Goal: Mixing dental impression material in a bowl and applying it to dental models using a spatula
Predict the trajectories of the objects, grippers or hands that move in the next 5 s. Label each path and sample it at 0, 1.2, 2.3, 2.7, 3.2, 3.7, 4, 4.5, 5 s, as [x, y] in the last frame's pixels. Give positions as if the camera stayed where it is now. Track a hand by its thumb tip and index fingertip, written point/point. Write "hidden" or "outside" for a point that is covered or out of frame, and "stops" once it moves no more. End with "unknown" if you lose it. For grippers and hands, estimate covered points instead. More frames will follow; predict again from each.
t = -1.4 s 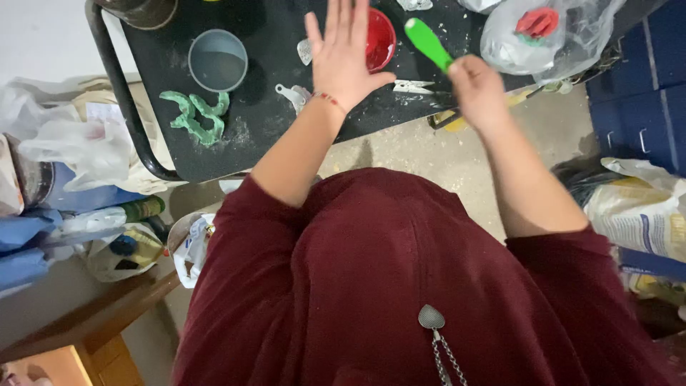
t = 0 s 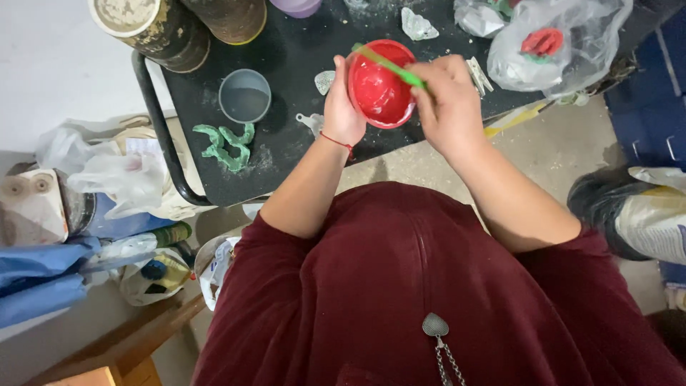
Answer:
red rubber mixing bowl: [383, 84] [447, 101] [474, 83] [471, 88] [476, 71] [511, 77] [585, 63] [508, 78] [531, 80]
green plastic spatula: [394, 68] [455, 85] [523, 50] [435, 121] [485, 97] [539, 76] [511, 122] outside outside
left hand: [337, 59]/[368, 50] [437, 83]/[464, 54] [474, 80]/[481, 34] [424, 99]/[471, 30] [441, 38]/[479, 41] [518, 79]/[529, 32] [560, 74]/[586, 18] [485, 70]/[493, 48] [517, 72]/[512, 49]
right hand: [416, 87]/[407, 69] [489, 113]/[484, 83] [588, 50]/[561, 33] [445, 154]/[429, 144] [530, 97]/[507, 88] [562, 106]/[579, 74] [524, 153]/[497, 141] outside [675, 46]/[674, 38]

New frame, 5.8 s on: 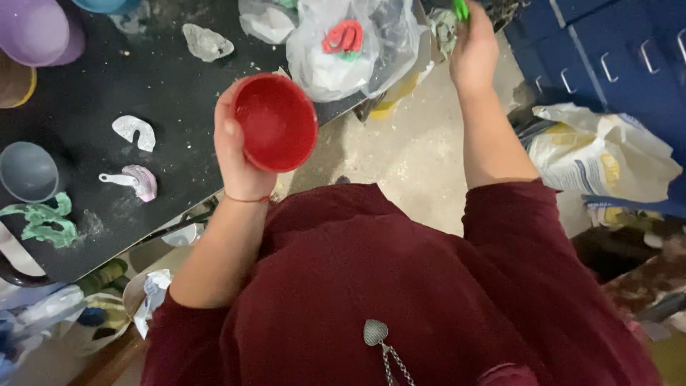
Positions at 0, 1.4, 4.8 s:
red rubber mixing bowl: [272, 122] [303, 121] [167, 139]
green plastic spatula: [461, 10] [468, 3] [188, 137]
left hand: [233, 126]/[248, 86] [263, 125]/[273, 87] outside
right hand: [464, 24]/outside [472, 15]/outside [139, 222]/[127, 203]

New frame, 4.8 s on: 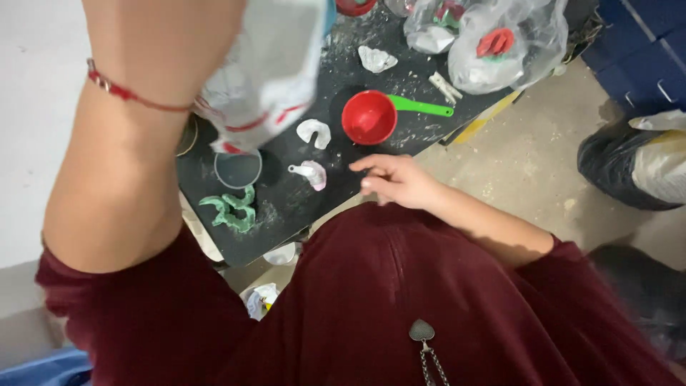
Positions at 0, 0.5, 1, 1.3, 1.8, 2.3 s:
white impression powder pouch: [268, 75] [454, 112] [437, 109] [424, 106] [420, 103] [421, 100]
right hand: [364, 183]/[353, 169] [475, 128]/[467, 93] [476, 107]/[485, 93] [463, 106]/[475, 85] [459, 99]/[471, 83] unknown

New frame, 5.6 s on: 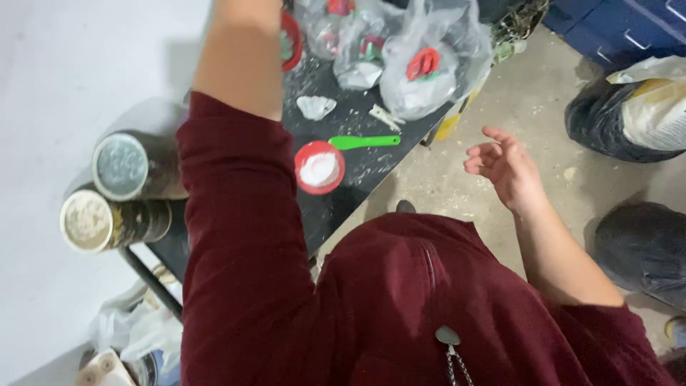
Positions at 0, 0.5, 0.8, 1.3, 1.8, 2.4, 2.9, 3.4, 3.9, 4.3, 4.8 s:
red rubber mixing bowl: [319, 167] [319, 167] [319, 167] [306, 187] [255, 221] [244, 270] [240, 254] [267, 235] [270, 237] [268, 238] [265, 243]
purple plastic bowl: hidden [188, 137] [188, 137] hidden hidden [219, 165] [211, 199] [249, 236] [253, 240] [247, 243] [239, 248]
right hand: [515, 147]/[486, 132] [516, 132]/[492, 120] [391, 159]/[385, 160] [321, 180]/[324, 189] [265, 215]/[252, 188] [227, 163]/[225, 149] [251, 196]/[257, 176] [308, 236]/[320, 213] [312, 239]/[324, 219] [306, 240]/[319, 220] [299, 244]/[313, 223]

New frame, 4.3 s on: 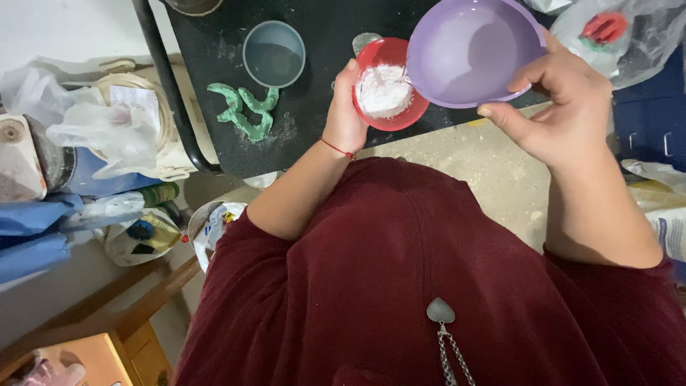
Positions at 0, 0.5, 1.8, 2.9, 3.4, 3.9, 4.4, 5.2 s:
red rubber mixing bowl: [389, 85] [387, 87] [347, 107] [399, 72] [444, 74] [445, 77] [440, 80] [445, 85]
green plastic spatula: [496, 67] [496, 67] [496, 67] [502, 59] [447, 77] [465, 79] [443, 87] [461, 73]
purple plastic bowl: [476, 51] [474, 49] outside hidden hidden hidden hidden hidden
left hand: [353, 62]/[387, 56] [346, 64]/[387, 60] [303, 90]/[340, 81] [360, 53]/[398, 46] [423, 38]/[460, 46] [419, 41]/[453, 49] [420, 43]/[456, 58] [423, 43]/[461, 57]
right hand: [482, 105]/[515, 91] [484, 102]/[517, 88] outside [507, 67]/[519, 63] [490, 82]/[489, 89] [508, 88]/[511, 91] [477, 89]/[483, 96] [493, 77]/[499, 87]

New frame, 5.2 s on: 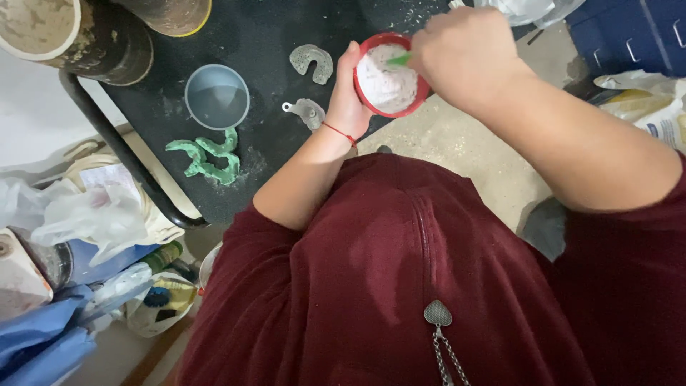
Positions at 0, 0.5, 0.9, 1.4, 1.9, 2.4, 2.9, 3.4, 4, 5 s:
red rubber mixing bowl: [390, 75] [384, 73] [386, 77] [395, 74] [399, 71] [403, 72] [390, 61] [392, 57] [410, 77] [372, 59]
green plastic spatula: [400, 60] [403, 85] [403, 88] [406, 94] [405, 92] [408, 93] [404, 86] [404, 79] [414, 42] [379, 94]
left hand: [353, 45]/[395, 45] [346, 41]/[385, 46] [349, 44]/[386, 49] [361, 47]/[394, 45] [364, 45]/[397, 42] [374, 45]/[399, 39] [364, 35]/[377, 21] [366, 36]/[376, 18] [389, 45]/[397, 40] [359, 44]/[353, 25]
right hand: [431, 54]/[440, 62] [432, 84]/[442, 89] [443, 88]/[444, 93] [435, 94]/[443, 98] [447, 96]/[444, 98] [435, 98]/[445, 99] [413, 98]/[443, 98] [415, 89]/[439, 92] [448, 23]/[445, 26] [389, 126]/[388, 91]

